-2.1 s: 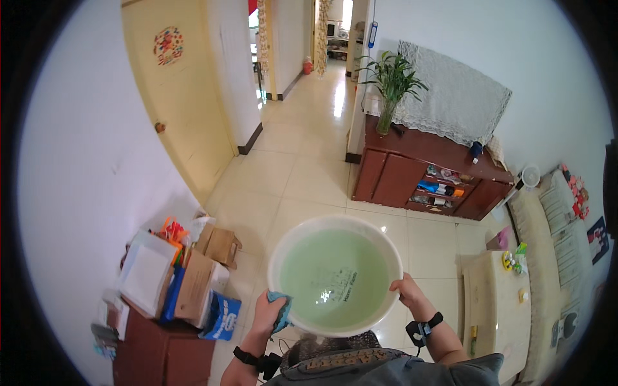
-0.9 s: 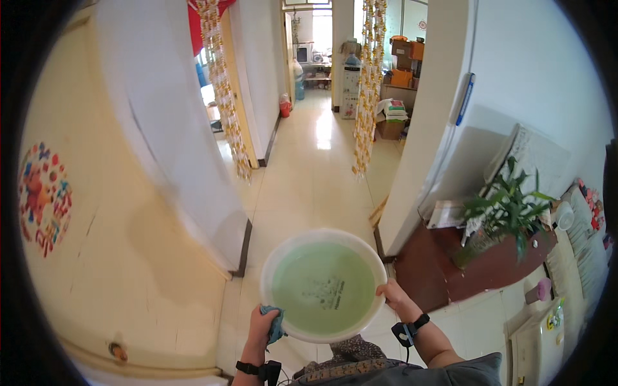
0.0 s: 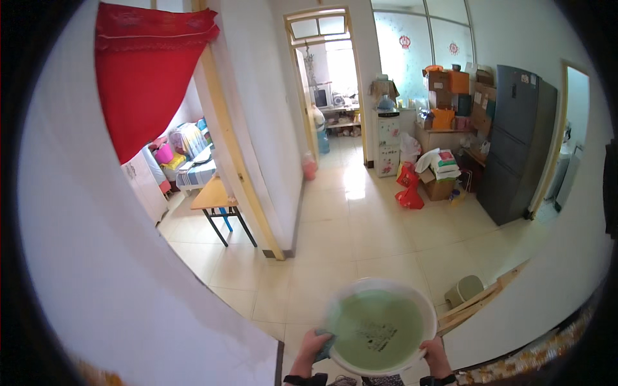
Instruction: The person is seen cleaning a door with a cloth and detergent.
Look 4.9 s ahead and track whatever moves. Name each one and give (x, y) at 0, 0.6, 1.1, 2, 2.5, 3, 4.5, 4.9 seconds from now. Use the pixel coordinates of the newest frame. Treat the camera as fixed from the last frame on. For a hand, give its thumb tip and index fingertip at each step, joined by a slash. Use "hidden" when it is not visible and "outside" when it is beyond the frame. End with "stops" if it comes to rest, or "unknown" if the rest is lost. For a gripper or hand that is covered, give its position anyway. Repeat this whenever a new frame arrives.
white plastic basin: (378, 327) (414, 243) (455, 201) (511, 183) (540, 182) (557, 183) (573, 172) (567, 163)
blue cleaning cloth: (324, 344) (368, 243) (423, 189) (490, 170) (525, 170) (543, 173) (564, 167) (560, 161)
left hand: (331, 335)/(331, 333) (374, 239)/(375, 236) (429, 187)/(430, 187) (495, 170)/(496, 172) (528, 169)/(528, 171) (545, 172)/(545, 174) (565, 165)/(564, 166) (560, 159)/(559, 159)
right hand: (421, 345)/(420, 332) (442, 266)/(443, 263) (471, 225)/(474, 227) (520, 198)/(522, 202) (544, 194)/(547, 198) (564, 193)/(565, 196) (581, 180)/(580, 181) (575, 169)/(573, 169)

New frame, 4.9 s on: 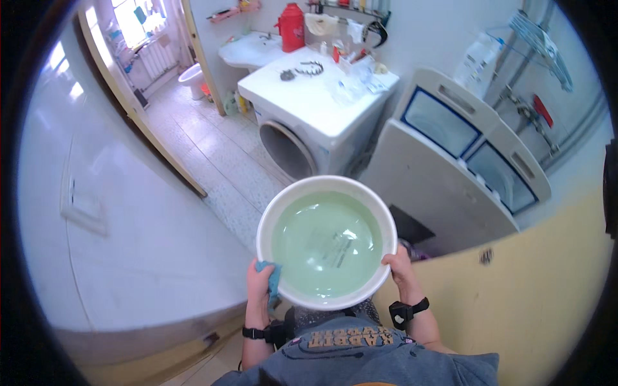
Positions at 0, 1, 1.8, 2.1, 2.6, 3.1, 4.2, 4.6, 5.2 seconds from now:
white plastic basin: (326, 243) (217, 122) (199, 83) (206, 70) (223, 55) (238, 52) (247, 52) stops
blue cleaning cloth: (272, 277) (183, 150) (170, 100) (178, 79) (199, 58) (219, 51) (230, 49) (216, 68) (202, 101)
left hand: (271, 268)/(270, 259) (182, 141)/(182, 141) (172, 95)/(172, 95) (180, 75)/(182, 75) (203, 53)/(205, 54) (223, 47)/(225, 48) (235, 45)/(237, 47) (226, 64)/(224, 66) (211, 95)/(208, 102)
right hand: (383, 263)/(379, 243) (252, 110)/(251, 109) (220, 73)/(222, 72) (221, 66)/(226, 66) (231, 55)/(236, 54) (241, 52)/(247, 53) (243, 49)/(250, 55) (235, 60)/(238, 64) (201, 105)/(206, 106)

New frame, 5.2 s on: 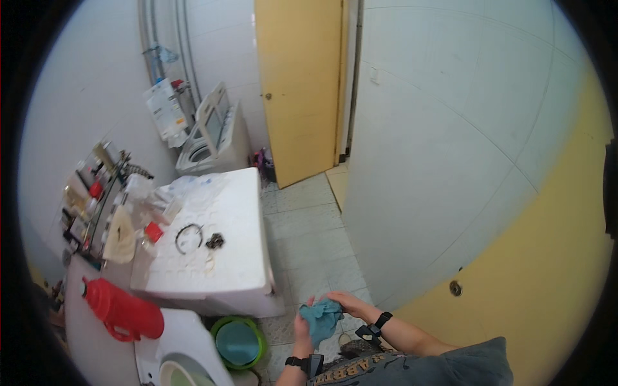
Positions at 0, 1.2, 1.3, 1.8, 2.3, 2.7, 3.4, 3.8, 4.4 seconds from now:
blue cleaning cloth: (322, 317) (314, 159) (311, 156) (298, 156) (296, 211) (309, 239) (301, 216) (304, 171) (291, 142)
left hand: (303, 308)/(314, 298) (297, 152)/(305, 150) (295, 149)/(302, 147) (292, 145)/(298, 147) (286, 208)/(292, 203) (291, 238)/(295, 233) (282, 218)/(285, 212) (286, 171)/(290, 173) (274, 142)/(281, 143)
right hand: (327, 298)/(320, 301) (326, 152)/(324, 153) (322, 151)/(320, 153) (305, 154)/(305, 156) (302, 200)/(301, 202) (314, 224)/(311, 225) (311, 200)/(308, 199) (317, 157)/(314, 157) (304, 132)/(303, 132)

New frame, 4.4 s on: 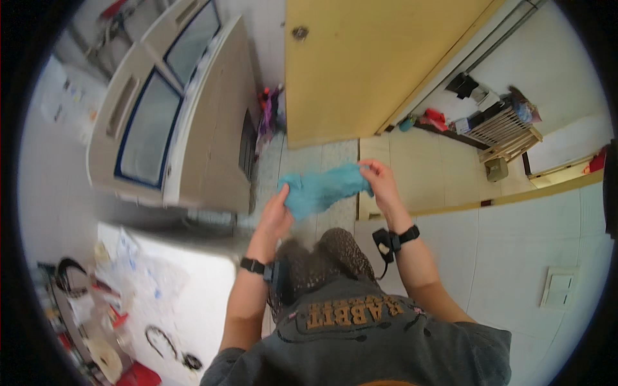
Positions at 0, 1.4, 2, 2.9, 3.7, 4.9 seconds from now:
blue cleaning cloth: (323, 189) (397, 40) (398, 22) outside (406, 5) outside
left hand: (285, 184)/(300, 179) (383, 59)/(383, 49) (342, 45)/(344, 42) (340, 51)/(337, 46) (395, 26)/(391, 7) outside
right hand: (362, 170)/(359, 166) (395, 66)/(387, 65) (395, 35)/(395, 32) (399, 9)/(394, 5) (417, 3)/outside outside

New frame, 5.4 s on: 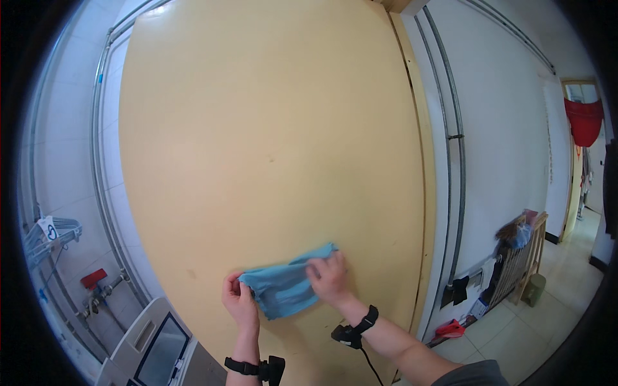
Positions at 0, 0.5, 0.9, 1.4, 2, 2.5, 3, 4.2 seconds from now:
blue cleaning cloth: (287, 284) (297, 292) (321, 304) (322, 316) (319, 320) (313, 304) (248, 312) (195, 151)
left hand: (243, 280)/(244, 275) (256, 290)/(256, 287) (219, 334)/(217, 328) (247, 381)/(237, 381) (254, 383)/(251, 385) (285, 371)/(270, 364) (227, 293)/(223, 286) (196, 143)/(189, 118)
right hand: (310, 268)/(311, 262) (321, 269)/(322, 265) (323, 282)/(324, 278) (325, 296)/(325, 293) (320, 298)/(320, 295) (300, 305)/(299, 302) (255, 281)/(259, 277) (201, 147)/(197, 123)

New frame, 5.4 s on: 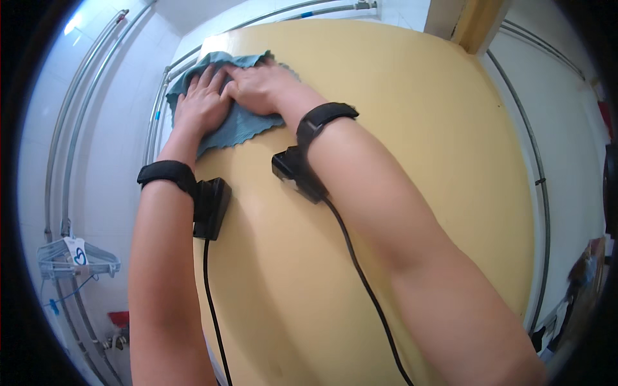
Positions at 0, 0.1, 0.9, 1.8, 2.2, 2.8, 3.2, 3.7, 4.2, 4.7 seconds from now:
blue cleaning cloth: (232, 104) (227, 104) hidden (243, 107) (237, 128) (252, 70) (230, 71) (251, 66) (272, 234) (233, 217)

